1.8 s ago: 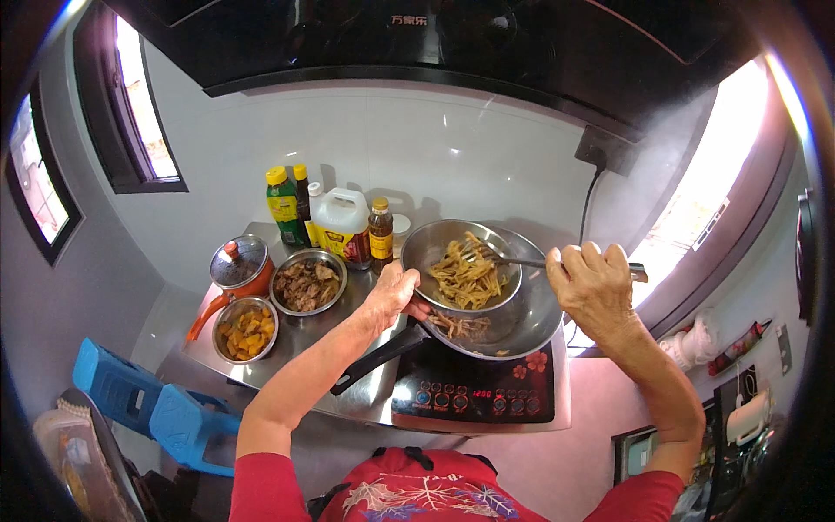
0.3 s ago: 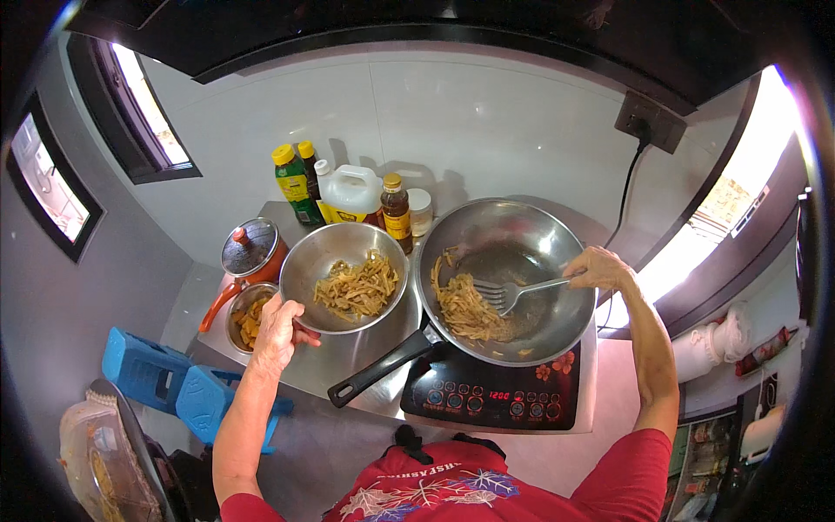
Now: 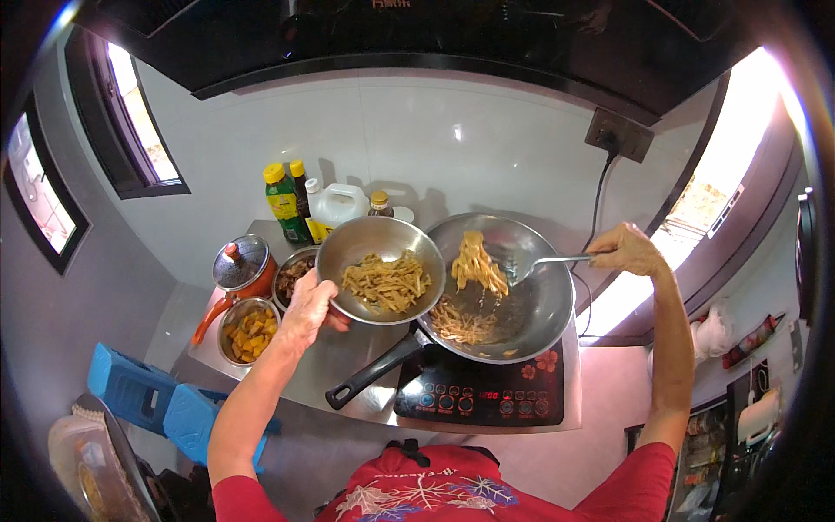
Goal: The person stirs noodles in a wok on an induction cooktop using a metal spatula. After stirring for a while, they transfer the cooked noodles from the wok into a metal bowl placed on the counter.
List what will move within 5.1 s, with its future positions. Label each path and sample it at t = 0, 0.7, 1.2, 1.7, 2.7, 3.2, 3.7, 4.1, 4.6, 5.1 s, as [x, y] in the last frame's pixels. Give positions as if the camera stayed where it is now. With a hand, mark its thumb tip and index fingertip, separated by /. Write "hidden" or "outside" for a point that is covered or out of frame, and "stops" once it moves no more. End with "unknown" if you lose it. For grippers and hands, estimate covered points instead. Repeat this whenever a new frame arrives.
steel bowl of noodles: [380, 270] [443, 266] [339, 286] [346, 327] [341, 311] [373, 270] [417, 275] [332, 290] [331, 351] [338, 342]
slotted metal spatula: [548, 260] [560, 232] [560, 299] [512, 296] [506, 295] [560, 243] [517, 249] [525, 246] [492, 248] [526, 291]
left hand: [335, 289]/[344, 273] [399, 283]/[406, 271] [295, 311]/[302, 296] [304, 354]/[307, 337] [309, 337]/[311, 320] [330, 293]/[338, 273] [371, 299]/[381, 281] [299, 324]/[306, 308] [306, 381]/[308, 367] [302, 376]/[312, 378]
right hand: [593, 265]/[591, 255] [618, 255]/[616, 243] [599, 285]/[597, 282] [543, 293]/[538, 283] [540, 299]/[535, 290] [605, 256]/[601, 251] [568, 265]/[561, 250] [569, 265]/[568, 258] [516, 256]/[518, 253] [553, 291]/[553, 290]

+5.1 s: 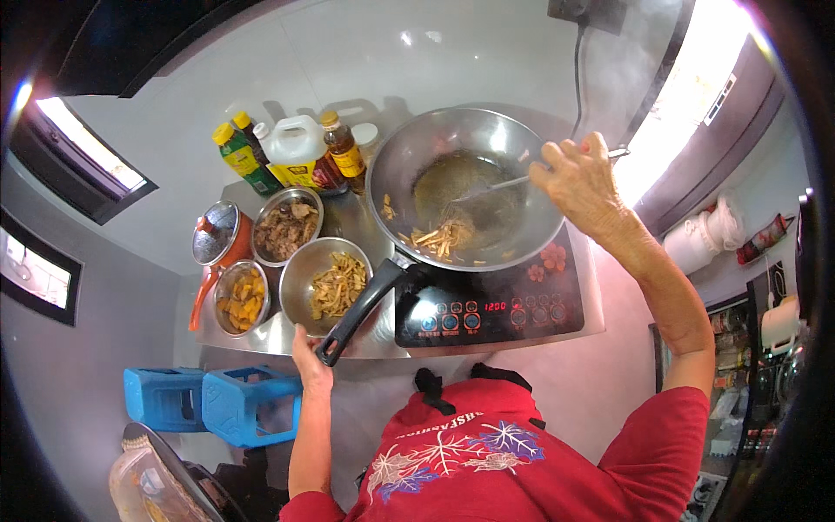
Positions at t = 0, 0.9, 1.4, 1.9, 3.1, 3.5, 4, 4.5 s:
slotted metal spatula: [515, 181] [520, 171] [484, 157] [526, 215] [551, 202] [512, 205] [483, 213] [336, 234]
steel wok with black handle: [466, 189] [466, 189] [466, 189] [466, 188] [462, 186] [456, 176] [420, 172] [224, 254]
left hand: [302, 328]/[314, 327] [473, 365]/[473, 342] [346, 314]/[321, 286] [387, 299]/[402, 293] [410, 295]/[398, 307] [404, 295]/[389, 302] [375, 329]/[369, 325] [291, 389]/[281, 393]
right hand: [547, 177]/[546, 177] [576, 181]/[569, 175] [526, 174]/[521, 166] [570, 215]/[558, 208] [598, 212]/[574, 199] [555, 212]/[529, 199] [541, 206]/[520, 205] [389, 227]/[368, 213]

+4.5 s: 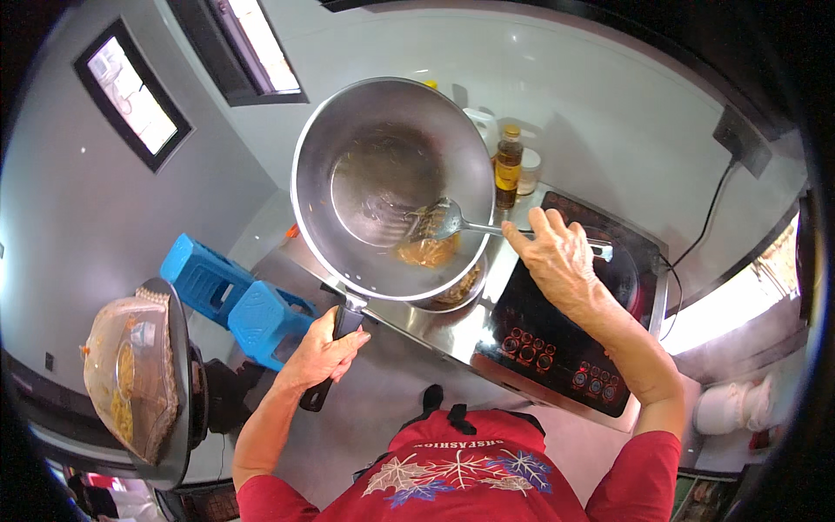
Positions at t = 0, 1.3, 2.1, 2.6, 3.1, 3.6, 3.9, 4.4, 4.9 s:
steel bowl of noodles: [457, 287] [457, 287] [457, 287] [457, 287] [457, 287] [457, 287] [457, 287] [457, 287] [434, 271]
slotted metal spatula: [484, 228] [493, 263] [510, 282] [668, 315] [704, 363] [669, 301] [644, 274] [634, 281] [642, 288]
steel wok with black handle: [393, 189] [391, 199] [365, 181] [515, 216] [615, 267] [612, 261] [606, 255] stops
left hand: [369, 334]/[356, 332] [359, 344]/[340, 333] [345, 330]/[333, 323] [430, 352]/[431, 355] [543, 349]/[533, 354] [543, 333]/[533, 339] [522, 288]/[533, 316] [404, 300]/[401, 306] [416, 297]/[412, 290]
right hand: [529, 247]/[518, 227] [526, 283]/[519, 263] [547, 310]/[538, 295] [679, 381]/[681, 359] [695, 419]/[698, 408] [682, 353]/[684, 344] [662, 307]/[661, 305] [654, 308]/[655, 308] [664, 317]/[666, 311]

